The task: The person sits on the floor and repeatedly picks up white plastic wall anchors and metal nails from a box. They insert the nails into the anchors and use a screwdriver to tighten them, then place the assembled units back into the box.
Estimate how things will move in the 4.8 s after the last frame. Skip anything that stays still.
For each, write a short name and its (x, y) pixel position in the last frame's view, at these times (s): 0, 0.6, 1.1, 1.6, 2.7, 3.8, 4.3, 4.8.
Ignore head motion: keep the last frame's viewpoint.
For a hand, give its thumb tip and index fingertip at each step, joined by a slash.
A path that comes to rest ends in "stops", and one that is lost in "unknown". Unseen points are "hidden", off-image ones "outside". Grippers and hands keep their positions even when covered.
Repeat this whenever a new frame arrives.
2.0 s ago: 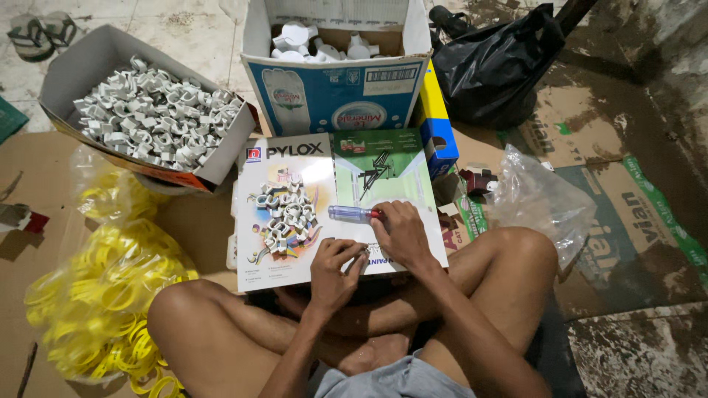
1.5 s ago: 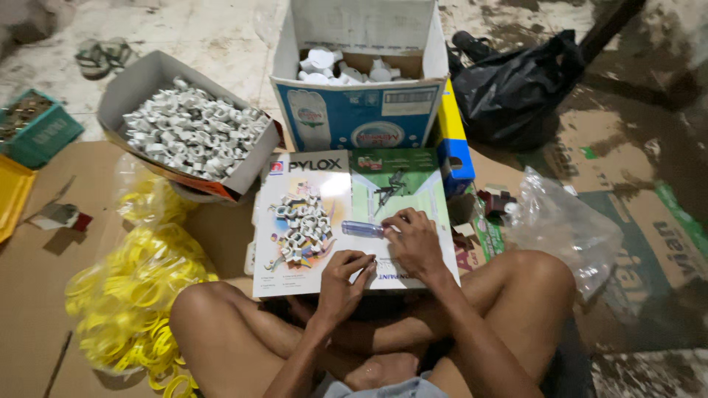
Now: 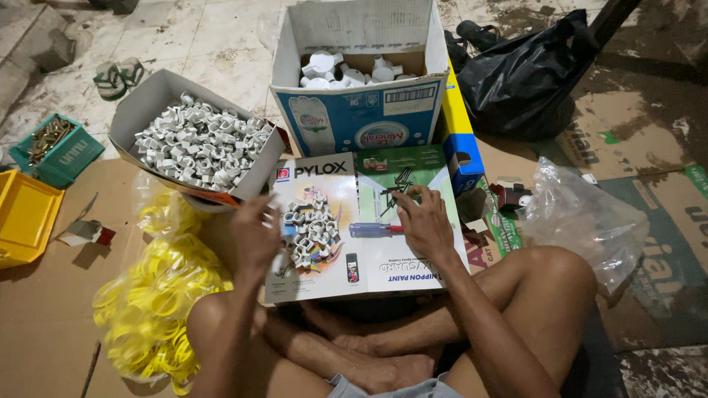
screwdriver with clear blue and red handle: (386, 230) (386, 230) (386, 230) (386, 230) (386, 230) (386, 230) (389, 234) (393, 264)
white plastic clip: hidden (335, 232) (357, 247) (375, 257) (380, 262) (383, 266) (388, 268) (385, 271)
dark metal nail: hidden hidden (407, 199) (417, 197) (391, 253) (385, 265) stops
left hand: (278, 208)/(278, 200) (337, 240)/(337, 229) (360, 245)/(357, 243) (374, 265)/(379, 257) (382, 264)/(379, 256) (383, 269)/(382, 261) (389, 272)/(387, 265) (386, 273)/(386, 269)
right hand: (401, 208)/(393, 196) (406, 208)/(405, 207) (413, 202)/(405, 201) (422, 200)/(418, 190) (394, 248)/(394, 245) (384, 270)/(385, 262) (394, 240)/(391, 229) (402, 283)/(395, 255)

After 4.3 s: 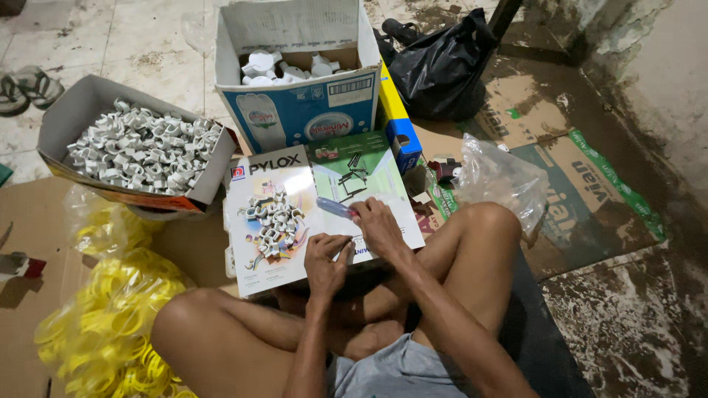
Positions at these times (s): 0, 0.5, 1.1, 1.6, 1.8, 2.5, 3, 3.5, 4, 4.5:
screwdriver with clear blue and red handle: (348, 212) (357, 233) (363, 235) (361, 235) (358, 243) (358, 239) (359, 220) (356, 209) stops
white plastic clip: (352, 242) (350, 245) (351, 245) (351, 245) (349, 245) (350, 244) (350, 243) (322, 235) hidden hidden
dark metal nail: (352, 239) (349, 242) (351, 242) (351, 242) (349, 242) (349, 242) (350, 239) (323, 231) hidden hidden
left hand: (353, 245)/(351, 239) (351, 246)/(350, 243) (351, 248)/(352, 243) (352, 247)/(352, 243) (351, 247)/(350, 244) (351, 248)/(352, 245) (350, 248)/(351, 241) (327, 239)/(325, 232) (139, 177)/(130, 177) (105, 168)/(85, 186)
right hand: (353, 216)/(350, 208) (367, 248)/(357, 225) (374, 250)/(363, 225) (368, 249)/(358, 221) (368, 258)/(359, 235) (365, 253)/(356, 229) (364, 227)/(360, 214) (365, 215)/(360, 203) stops

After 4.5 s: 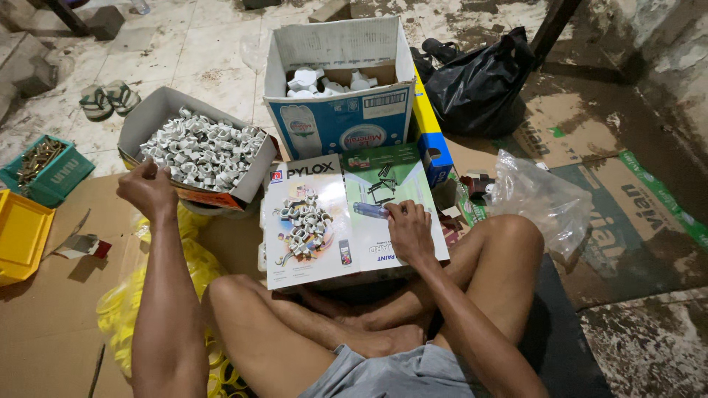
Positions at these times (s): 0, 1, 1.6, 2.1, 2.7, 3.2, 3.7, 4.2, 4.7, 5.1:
white plastic clip: hidden (313, 213) (346, 229) (364, 241) (366, 239) (366, 247) stops
dark metal nail: hidden hidden hidden hidden hidden hidden hidden (370, 222) (369, 242) (369, 244)
left hand: (168, 166)/(151, 180) (328, 226)/(322, 219) (351, 233)/(348, 226) (364, 252)/(367, 237) (368, 247)/(369, 238) (368, 251)/(368, 245) stops
right hand: (390, 219)/(387, 207) (384, 201)/(387, 200) (389, 212)/(394, 202) (388, 218)/(397, 203) (389, 210)/(392, 203) (388, 204)/(386, 197) (393, 205)/(398, 199) (375, 226)/(370, 218) (371, 237)/(369, 233) (369, 244)/(367, 240)

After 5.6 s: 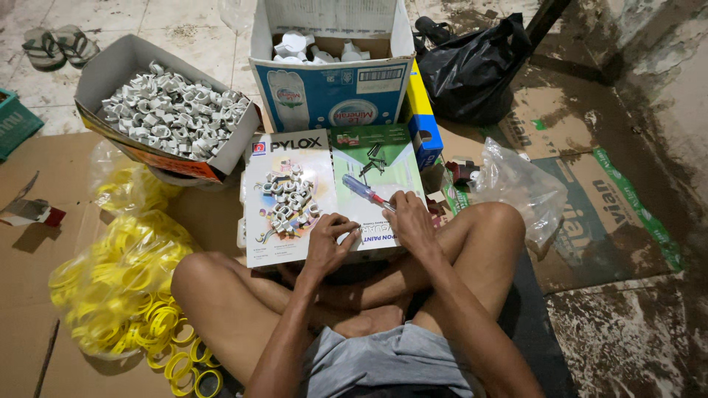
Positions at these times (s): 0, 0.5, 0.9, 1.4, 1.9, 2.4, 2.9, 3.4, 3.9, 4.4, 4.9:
screwdriver with clear blue and red handle: (374, 197) (381, 202) (377, 223) (382, 221) (380, 229) (377, 241) (381, 230) (373, 203) stops
white plastic clip: (360, 229) (358, 230) (358, 229) (359, 229) (360, 228) (357, 230) (360, 228) (355, 221) (239, 151) hidden hidden
left hand: (358, 232)/(358, 228) (359, 233)/(359, 231) (358, 234)/(358, 231) (358, 233)/(358, 229) (358, 233)/(359, 229) (358, 234)/(358, 231) (359, 233)/(359, 229) (358, 228)/(358, 218) (240, 156)/(240, 157) (223, 152)/(214, 144) (348, 219)/(349, 214)
right hand: (384, 213)/(393, 204) (392, 222)/(392, 221) (387, 241)/(385, 241) (395, 241)/(389, 241) (393, 251)/(386, 253) (387, 258)/(385, 263) (390, 248)/(391, 254) (384, 204)/(388, 203) (392, 191)/(396, 200) (393, 190)/(397, 198) (386, 202)/(389, 195)

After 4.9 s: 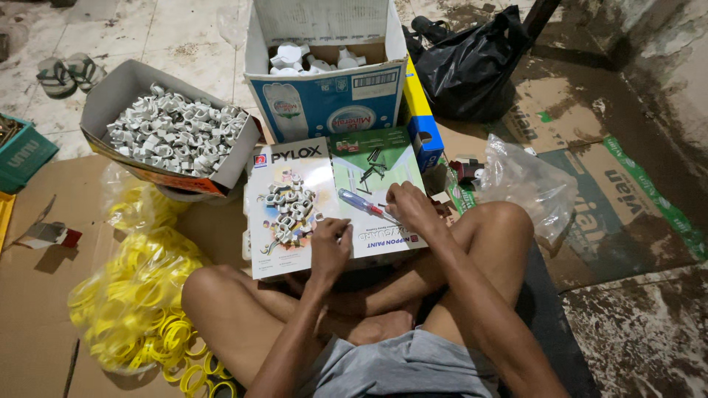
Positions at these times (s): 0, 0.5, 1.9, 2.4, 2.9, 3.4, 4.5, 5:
screwdriver with clear blue and red handle: (373, 209) (373, 209) (373, 209) (373, 209) (373, 209) (373, 209) (375, 207) (382, 235)
white plastic clip: hidden (302, 213) (359, 236) stops
dark metal nail: (387, 203) (391, 198) (364, 234) stops
left hand: (350, 227)/(351, 221) (324, 218)/(315, 218) (356, 242)/(357, 224) (357, 245)/(362, 232) (362, 242)/(364, 232) stops
right hand: (388, 208)/(390, 200) (391, 202)/(396, 203) (366, 229)/(365, 229) (367, 223)/(368, 225) (362, 230)/(364, 229) (363, 230)/(366, 230) (382, 214)/(381, 206) (387, 244)/(389, 240)

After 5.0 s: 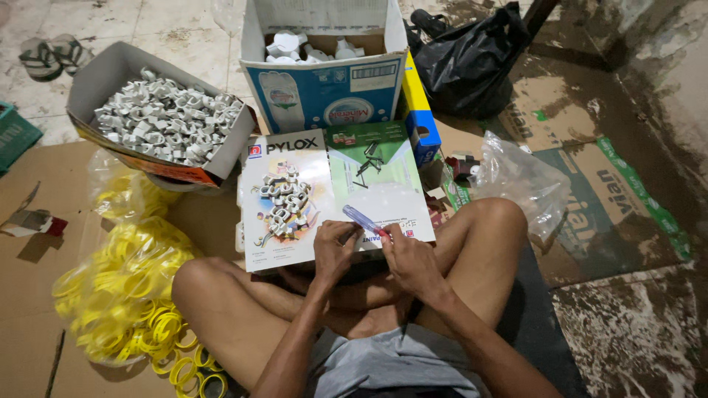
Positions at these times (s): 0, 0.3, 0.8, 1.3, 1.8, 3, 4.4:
screwdriver with clear blue and red handle: (378, 230) (381, 224) (378, 229) (385, 222) (383, 225) (383, 230) (361, 196)
white plastic clip: (358, 228) (362, 228) (360, 228) (362, 229) (362, 231) (360, 231) (336, 219)
dark metal nail: (358, 226) (362, 225) (360, 225) (362, 226) (362, 228) (360, 228) (336, 216)
left hand: (360, 233)/(360, 229) (363, 232)/(363, 228) (362, 232)/(363, 228) (363, 233)/(364, 229) (364, 233)/(365, 231) (362, 234)/(363, 232) (339, 225)/(337, 215)
right hand: (384, 239)/(386, 235) (387, 234)/(385, 227) (388, 237)/(386, 239) (391, 231)/(390, 224) (390, 236)/(388, 229) (393, 242)/(387, 238) (360, 203)/(364, 194)

